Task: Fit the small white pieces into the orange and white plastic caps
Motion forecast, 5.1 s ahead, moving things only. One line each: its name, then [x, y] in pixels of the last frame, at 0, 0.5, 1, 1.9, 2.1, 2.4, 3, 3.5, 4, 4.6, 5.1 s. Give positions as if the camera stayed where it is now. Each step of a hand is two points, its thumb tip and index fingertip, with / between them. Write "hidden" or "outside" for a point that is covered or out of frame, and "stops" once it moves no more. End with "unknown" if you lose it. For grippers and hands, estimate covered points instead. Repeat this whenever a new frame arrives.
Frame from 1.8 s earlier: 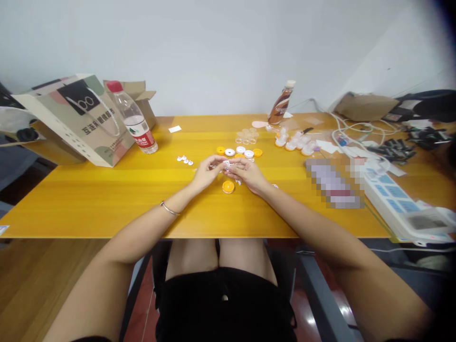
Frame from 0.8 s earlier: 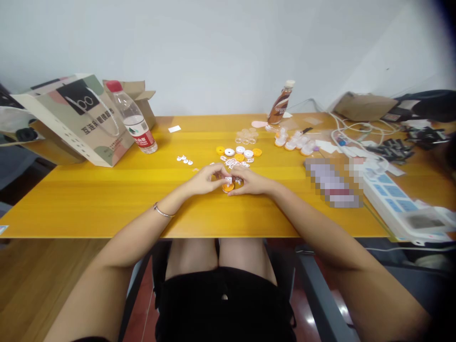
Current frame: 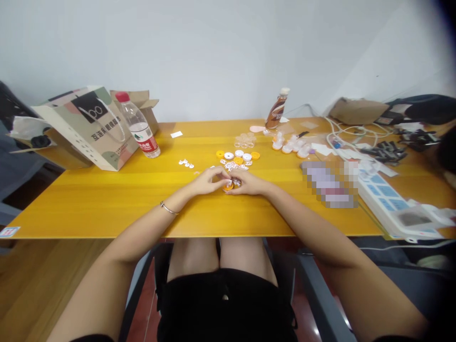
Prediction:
orange plastic cap: [228, 187] [233, 177] [233, 169] [230, 172] [230, 169] [230, 171] [231, 173] [230, 174] [234, 179] hidden hidden
white patterned insert: [230, 181] [234, 173] [231, 165] [226, 169] [226, 164] [227, 169] [226, 172] [226, 173] [229, 177] hidden hidden
clear plastic dome: hidden [242, 139] [234, 145] [223, 167] [223, 163] [224, 168] [224, 171] [224, 173] [228, 176] hidden hidden
left hand: [229, 179]/[229, 179] [240, 142]/[242, 135] [231, 142]/[230, 136] [223, 167]/[225, 162] [221, 165]/[224, 154] [224, 172]/[229, 163] [224, 173]/[227, 168] [221, 168]/[221, 167] [229, 179]/[229, 176] [186, 158]/[188, 156] [193, 159]/[195, 162]
right hand: [227, 192]/[228, 185] [230, 184]/[232, 177] [231, 175]/[230, 167] [225, 174]/[223, 176] [225, 173]/[222, 173] [224, 175]/[222, 175] [225, 178]/[223, 176] [225, 179]/[224, 177] [228, 186]/[227, 182] [273, 147]/[278, 148] [279, 149]/[287, 145]

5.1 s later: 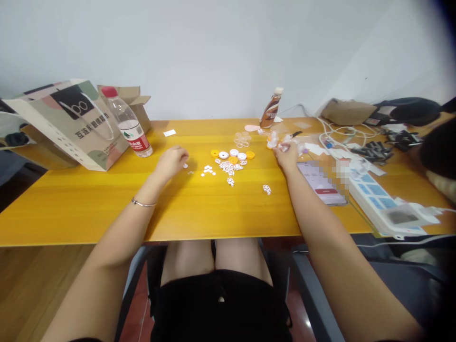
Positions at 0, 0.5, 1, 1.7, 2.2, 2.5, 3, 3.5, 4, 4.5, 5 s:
white gear with axle: [185, 164] [216, 183] [216, 183] [216, 183] hidden hidden hidden hidden hidden hidden hidden
orange plastic cap: hidden hidden hidden [214, 163] [214, 180] stops
left hand: [187, 159]/[189, 161] [212, 173]/[213, 175] [205, 162]/[210, 152] [218, 169]/[219, 158] [201, 166]/[201, 166] [190, 169]/[192, 171] [189, 171]/[190, 174] [189, 173]/[189, 173] [190, 171]/[190, 174] [207, 178]/[207, 180] [213, 180]/[212, 179]

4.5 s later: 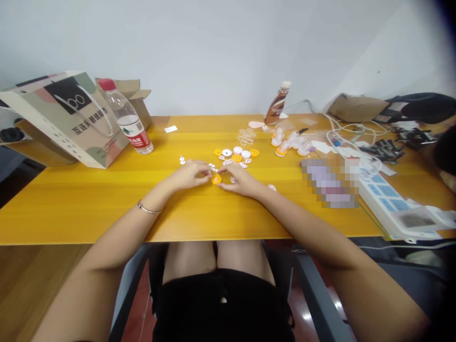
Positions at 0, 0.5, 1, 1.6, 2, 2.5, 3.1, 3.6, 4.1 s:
left hand: [210, 177]/[209, 179] [216, 179]/[215, 178] [216, 177]/[213, 179] [215, 178]/[212, 179] [215, 179]/[212, 179] [211, 179]/[216, 181] [214, 183]/[210, 185] [214, 179]/[213, 178] [212, 168]/[213, 169]
right hand: [219, 184]/[218, 176] [217, 183]/[218, 176] [218, 182]/[215, 177] [218, 182]/[215, 183] [216, 181]/[213, 183] [216, 182]/[212, 181] [216, 184]/[218, 185] [217, 183]/[214, 185] [220, 170]/[220, 166]

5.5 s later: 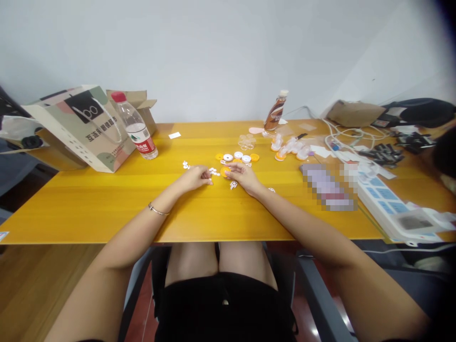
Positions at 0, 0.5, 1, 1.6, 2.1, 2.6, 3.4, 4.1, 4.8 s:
small white gear: [210, 177] [215, 174] [219, 170] [217, 170] hidden hidden hidden hidden hidden
small white gear: hidden hidden hidden hidden [212, 170] [212, 169] [220, 172] [220, 176] [220, 180]
left hand: [212, 182]/[210, 179] [212, 178]/[213, 180] [222, 175]/[223, 168] [222, 174]/[219, 167] [210, 173]/[210, 171] [210, 172]/[209, 175] [224, 174]/[223, 168] [219, 169]/[220, 165] [220, 174]/[219, 174]

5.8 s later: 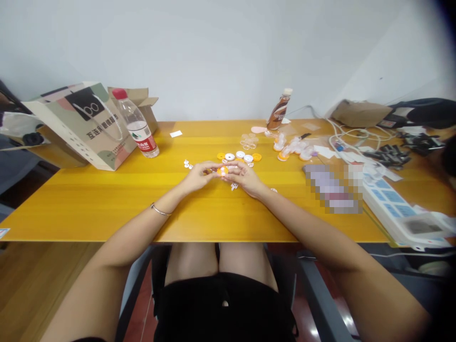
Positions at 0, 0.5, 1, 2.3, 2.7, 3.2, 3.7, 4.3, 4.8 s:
orange plastic cap: [222, 171] [244, 153] [250, 152] [238, 159] [232, 165] [230, 172] [223, 178] hidden hidden
small white gear: [223, 173] [244, 154] [251, 153] [239, 159] hidden hidden hidden hidden hidden
white plastic cap: [240, 155] [240, 155] [240, 156] [222, 156] [226, 163] [226, 170] [221, 174] [221, 190] [221, 190]
left hand: [220, 174]/[224, 167] [221, 169]/[224, 163] [241, 163]/[240, 164] [222, 156]/[220, 157] [226, 167]/[226, 155] [225, 174]/[228, 166] [222, 182]/[227, 175] [218, 175]/[222, 175] [222, 172]/[223, 169]
right hand: [225, 176]/[225, 166] [241, 157]/[246, 150] [247, 156]/[253, 148] [235, 163]/[239, 154] [228, 170]/[231, 161] [228, 177]/[227, 167] [229, 173]/[229, 160] [235, 192]/[231, 184] [234, 177]/[235, 177]

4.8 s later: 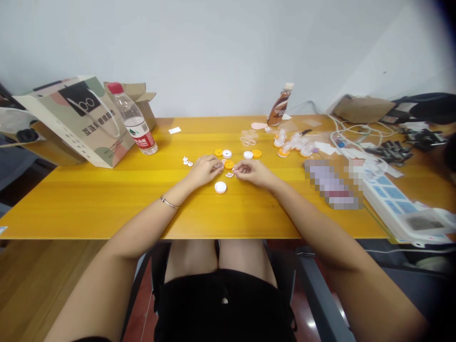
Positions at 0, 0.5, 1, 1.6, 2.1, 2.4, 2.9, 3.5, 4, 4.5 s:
white patterned piece: [235, 170] [233, 166] [232, 164] [227, 166] stops
left hand: [222, 169]/[223, 166] [224, 169]/[221, 169] [225, 169]/[222, 170] [226, 171]/[223, 171] [223, 171]/[224, 176] [229, 171]/[225, 176] [227, 164]/[224, 164] [226, 163]/[223, 164] [222, 169]/[228, 166] [226, 168]/[229, 166]
right hand: [233, 174]/[235, 174] [234, 168]/[238, 166] [232, 170]/[238, 167] [226, 174]/[227, 165] [225, 172]/[228, 167] [224, 172]/[227, 168] [226, 169]/[228, 166] stops

